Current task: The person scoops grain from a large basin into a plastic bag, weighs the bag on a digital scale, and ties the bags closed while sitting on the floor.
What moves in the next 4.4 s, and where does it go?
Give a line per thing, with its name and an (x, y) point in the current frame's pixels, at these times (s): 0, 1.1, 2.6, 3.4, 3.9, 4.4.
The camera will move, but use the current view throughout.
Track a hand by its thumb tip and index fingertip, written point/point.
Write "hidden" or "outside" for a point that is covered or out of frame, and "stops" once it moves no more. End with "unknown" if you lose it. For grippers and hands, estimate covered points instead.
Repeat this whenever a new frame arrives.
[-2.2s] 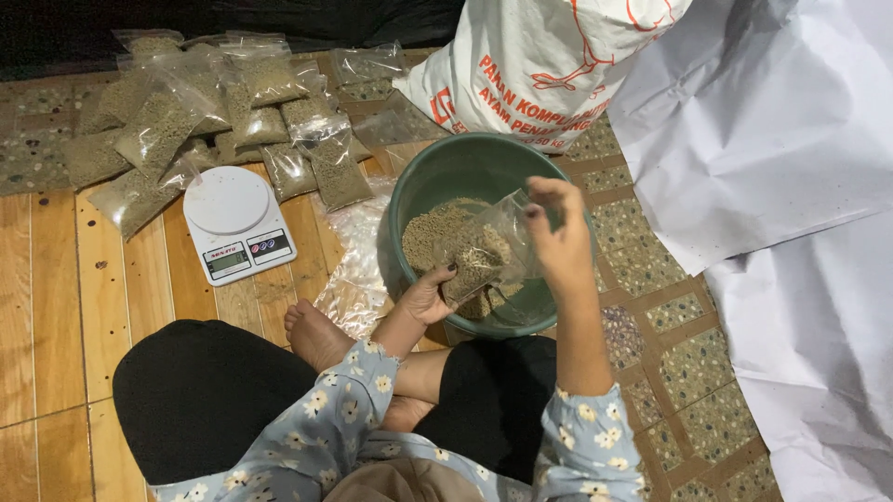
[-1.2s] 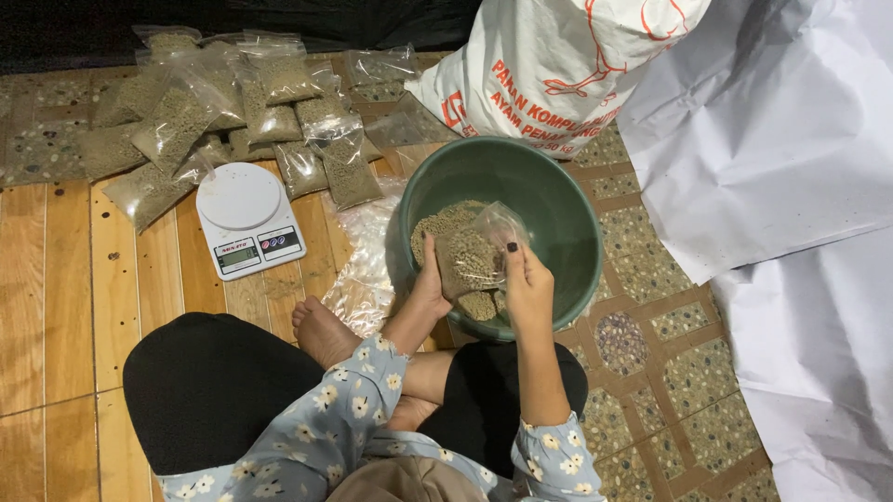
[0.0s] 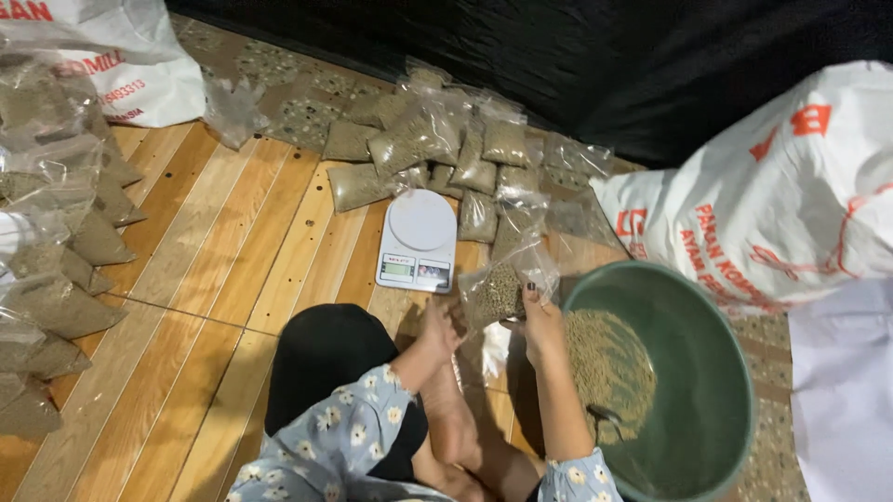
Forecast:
clear plastic bag of grain: (502, 290) (429, 199) (434, 191) (434, 191) (429, 197) (434, 185)
left hand: (429, 295)/(451, 299) (462, 332)/(484, 338) (503, 315)/(498, 321) (495, 305)/(495, 310) (496, 315)/(496, 324) (485, 302)/(485, 306)
right hand: (529, 285)/(530, 290) (463, 205)/(465, 210) (500, 295)/(512, 289) (496, 252)/(502, 247) (474, 198)/(472, 202) (465, 170)/(465, 173)

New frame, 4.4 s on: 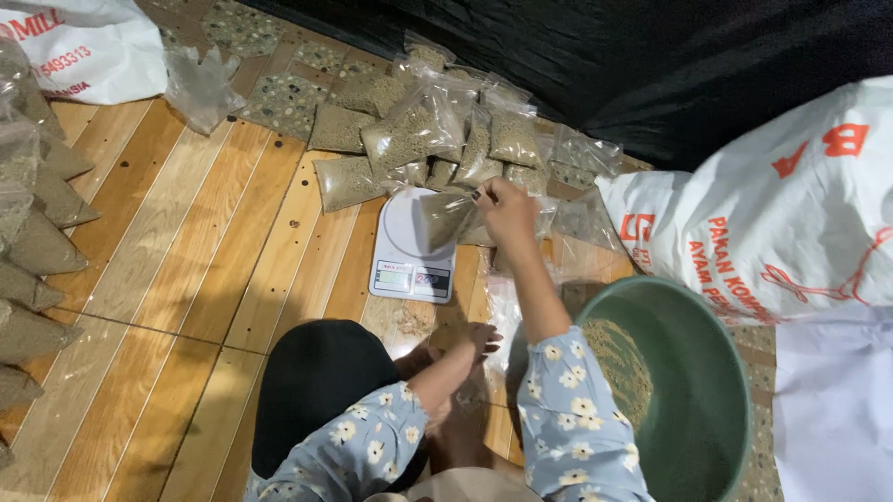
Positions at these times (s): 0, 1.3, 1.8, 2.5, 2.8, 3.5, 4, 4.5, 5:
clear plastic bag of grain: (448, 218) (508, 400) (501, 387) (495, 379) (500, 379) (507, 383) (515, 382) (510, 376) (503, 371)
metal spoon: (605, 430) (605, 430) (593, 424) (586, 393) (583, 397) (630, 433) (595, 429) (578, 438) (577, 422)
left hand: (491, 328)/(490, 330) (488, 351)/(499, 364) (488, 351)/(499, 359) (475, 355)/(486, 356) (482, 352)/(490, 353) (482, 354)/(492, 360) (484, 350)/(493, 358) (480, 346)/(491, 358) (474, 341)/(486, 352)
right hand: (482, 197)/(481, 200) (586, 425)/(585, 420) (612, 467)/(608, 468) (605, 418)/(597, 414) (609, 429)/(596, 412) (670, 486)/(650, 453) (637, 483)/(614, 463) outside/(600, 459) (594, 455)/(592, 449)

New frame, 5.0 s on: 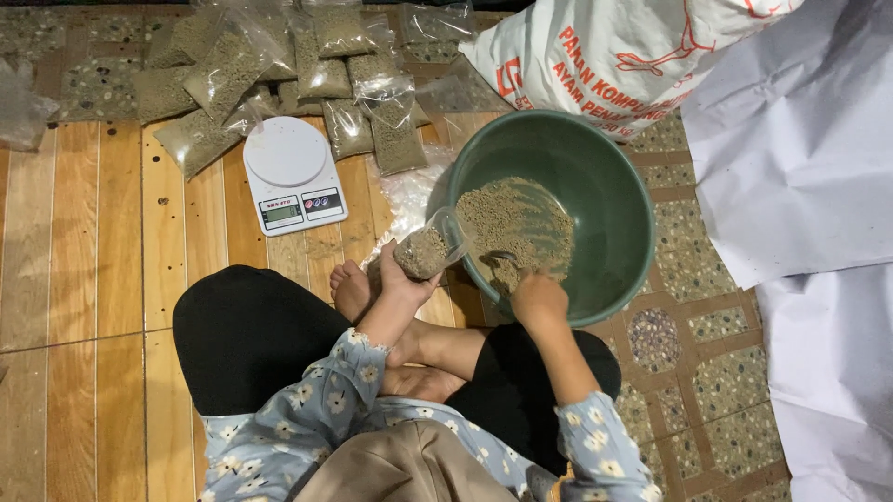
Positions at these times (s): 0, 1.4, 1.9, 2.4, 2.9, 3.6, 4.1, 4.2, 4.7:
clear plastic bag of grain: (427, 250) (440, 243) (436, 251) (433, 229) (435, 222) (396, 213) (389, 197) (386, 196) (325, 123)
metal spoon: (505, 264) hidden (483, 266) (483, 266) (483, 266) (483, 266) hidden hidden hidden
left hand: (392, 235)/(412, 243) (402, 229)/(442, 236) (404, 235)/(433, 245) (395, 223)/(429, 230) (389, 224)/(415, 224) (354, 184)/(371, 200) (337, 163)/(344, 189) (332, 168)/(342, 195) (416, 225)/(426, 228)
right hand: (527, 283)/(528, 282) (454, 238)/(462, 241) (448, 201)/(451, 199) (402, 259)/(456, 203) (410, 247)/(442, 204) (399, 205)/(418, 181) (406, 168)/(408, 173) (406, 164)/(408, 170) (357, 100)/(355, 105)

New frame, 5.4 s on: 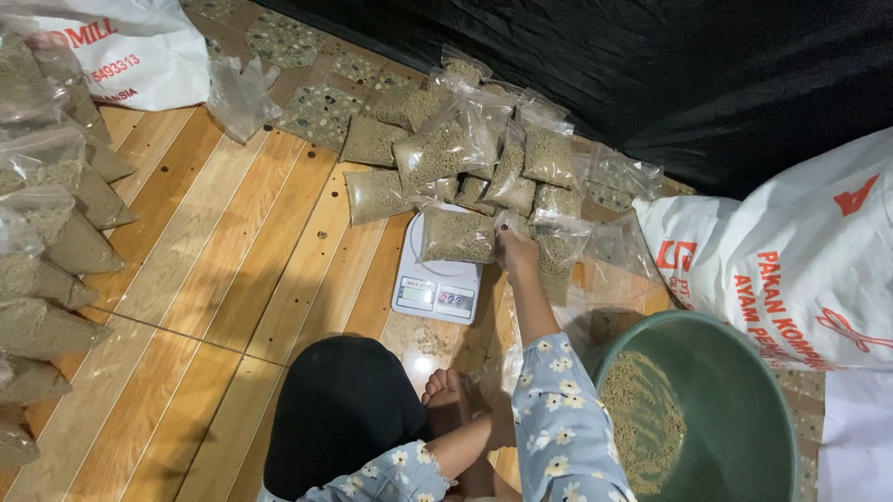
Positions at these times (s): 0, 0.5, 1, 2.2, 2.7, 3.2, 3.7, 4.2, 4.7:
clear plastic bag of grain: (465, 237) (463, 234) (465, 231) (466, 232) (464, 232) (533, 362) (536, 437) (488, 426) (470, 415)
left hand: (534, 406)/(531, 402) (445, 398)/(444, 397) (543, 410)/(533, 410) (546, 401)/(540, 396) (547, 383)/(540, 383) (479, 337)/(507, 344) (494, 375)/(517, 389) (483, 389)/(508, 410) (472, 385)/(485, 393)
right hand: (503, 229)/(504, 232) (494, 243)/(496, 241) (499, 237)/(512, 243) (515, 239)/(516, 242) (512, 220)/(508, 225) (586, 341)/(584, 343) (596, 471)/(621, 441) (660, 486)/(654, 473) outside

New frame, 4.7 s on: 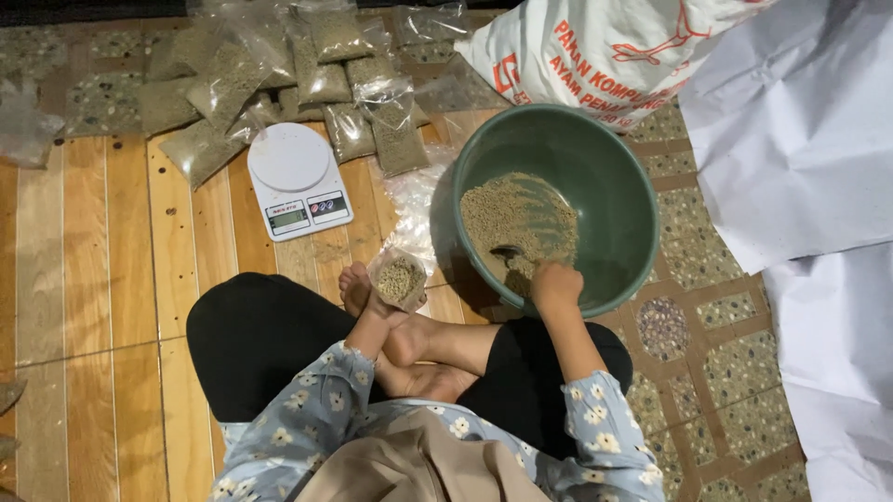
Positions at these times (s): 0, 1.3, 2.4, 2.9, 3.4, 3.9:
clear plastic bag of grain: (398, 279) (433, 278) (444, 274) (439, 273) (426, 278) (434, 275)
metal spoon: (516, 255) (447, 279) (468, 294) (493, 281) (519, 257) (483, 248)
left hand: (381, 252)/(405, 259) (394, 248)/(389, 263) (398, 245)/(395, 254) (395, 244)/(398, 252) (403, 253)/(410, 256) (397, 258)/(410, 261)
right hand: (548, 274)/(548, 279) (488, 308)/(464, 288) (504, 318)/(486, 300) (543, 318)/(523, 292) (547, 281)/(540, 269) (471, 257)/(469, 232)

